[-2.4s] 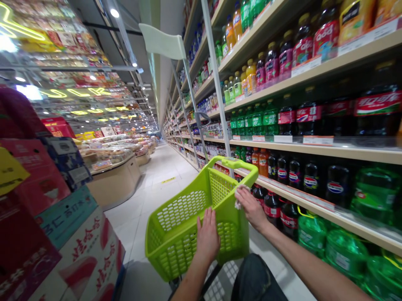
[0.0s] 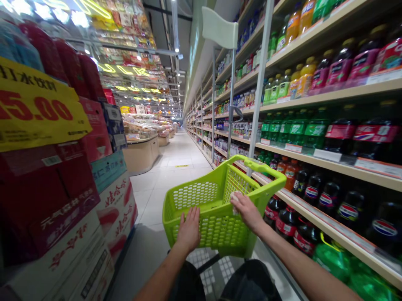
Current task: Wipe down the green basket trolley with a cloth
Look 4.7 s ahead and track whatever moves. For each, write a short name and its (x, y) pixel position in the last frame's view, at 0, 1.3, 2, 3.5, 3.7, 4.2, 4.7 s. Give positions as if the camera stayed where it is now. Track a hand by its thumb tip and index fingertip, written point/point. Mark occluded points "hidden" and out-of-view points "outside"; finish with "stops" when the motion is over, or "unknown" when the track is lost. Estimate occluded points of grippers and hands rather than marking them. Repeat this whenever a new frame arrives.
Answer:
green basket trolley: (217, 209) (206, 192) stops
small white cloth: (234, 200) (204, 232) (209, 212) (205, 225) (213, 217) (225, 235) (220, 234)
left hand: (196, 231)/(197, 208) (189, 234)/(193, 212) (192, 226)/(197, 208) (180, 230)/(188, 211) (184, 229)/(192, 210) (194, 233)/(202, 213) (206, 232)/(208, 215)
right hand: (241, 203)/(232, 199) (210, 239)/(202, 230) (214, 228)/(207, 220) (209, 235)/(201, 230) (217, 231)/(210, 225) (228, 235)/(219, 230) (226, 236)/(217, 223)

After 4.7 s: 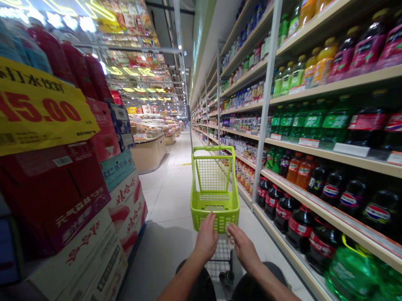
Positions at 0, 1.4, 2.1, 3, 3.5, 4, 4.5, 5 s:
small white cloth: (229, 234) (232, 210) (222, 212) (233, 213) (215, 210) (203, 208) (216, 207) (238, 207)
left hand: (215, 231)/(217, 214) (230, 211)/(233, 208) (220, 214)/(223, 208) (231, 212)/(233, 209) (214, 213)/(217, 205) (203, 211)/(206, 203) (221, 211)/(219, 198) (207, 220)/(209, 203)
right hand: (236, 236)/(226, 223) (240, 218)/(232, 199) (244, 224)/(237, 203) (242, 225)/(234, 204) (241, 225)/(233, 204) (244, 225)/(235, 204) (220, 222)/(217, 203) (238, 207)/(231, 200)

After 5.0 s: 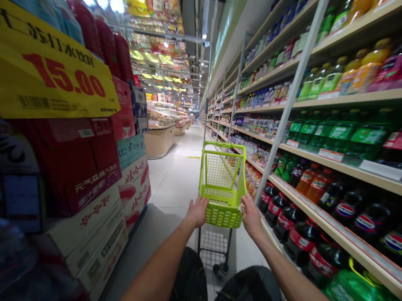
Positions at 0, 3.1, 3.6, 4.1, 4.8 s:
small white cloth: (242, 207) (227, 207) (228, 208) (229, 206) (230, 204)
right hand: (242, 208)/(236, 199) (231, 207)/(225, 200) (234, 208)/(227, 202) (222, 207)/(216, 202) (233, 204)/(228, 196)

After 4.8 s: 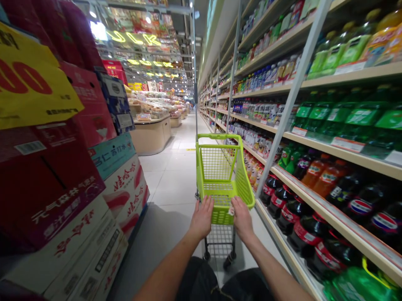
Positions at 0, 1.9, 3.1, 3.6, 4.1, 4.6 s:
small white cloth: (231, 210) (231, 194) (217, 204) (224, 203) (239, 201) (246, 201)
left hand: (208, 217)/(213, 201) (214, 209)/(216, 197) (207, 218)/(210, 202) (205, 221)/(209, 203) (208, 220)/(211, 203) (209, 222)/(210, 203)
right hand: (235, 210)/(228, 200) (238, 205)/(233, 193) (230, 214)/(221, 204) (233, 213)/(224, 203) (243, 212)/(235, 202) (247, 211)/(239, 202)

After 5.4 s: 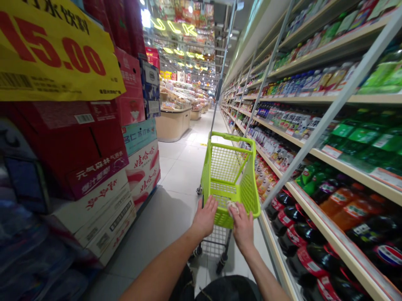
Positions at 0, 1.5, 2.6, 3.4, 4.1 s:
green basket trolley: (229, 182) (228, 184) (229, 183) (226, 189) (221, 191)
small white cloth: (231, 207) (246, 209) (261, 207) (254, 208) (245, 201)
left hand: (213, 220)/(217, 202) (214, 222)/(218, 205) (238, 221)/(239, 219) (221, 201)/(227, 188) (205, 197)/(210, 181)
right hand: (239, 219)/(231, 208) (246, 221)/(243, 207) (265, 217)/(258, 205) (257, 219)/(253, 205) (250, 211)/(244, 196)

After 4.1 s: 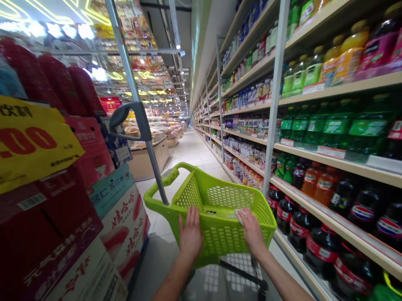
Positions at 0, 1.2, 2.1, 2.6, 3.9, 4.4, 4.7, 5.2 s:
small white cloth: (239, 216) (224, 217) (176, 213) (200, 211) (269, 214) (263, 213) (235, 213) (164, 176)
left hand: (199, 231)/(199, 210) (200, 236)/(202, 214) (164, 225)/(164, 205) (175, 235)/(181, 214) (216, 238)/(217, 217) (210, 238)/(212, 216) (198, 237)/(200, 215) (152, 221)/(151, 201)
right hand: (247, 224)/(237, 211) (233, 228)/(223, 213) (187, 220)/(179, 208) (207, 221)/(198, 209) (271, 224)/(264, 211) (267, 224)/(259, 210) (243, 224)/(234, 211) (172, 184)/(161, 174)

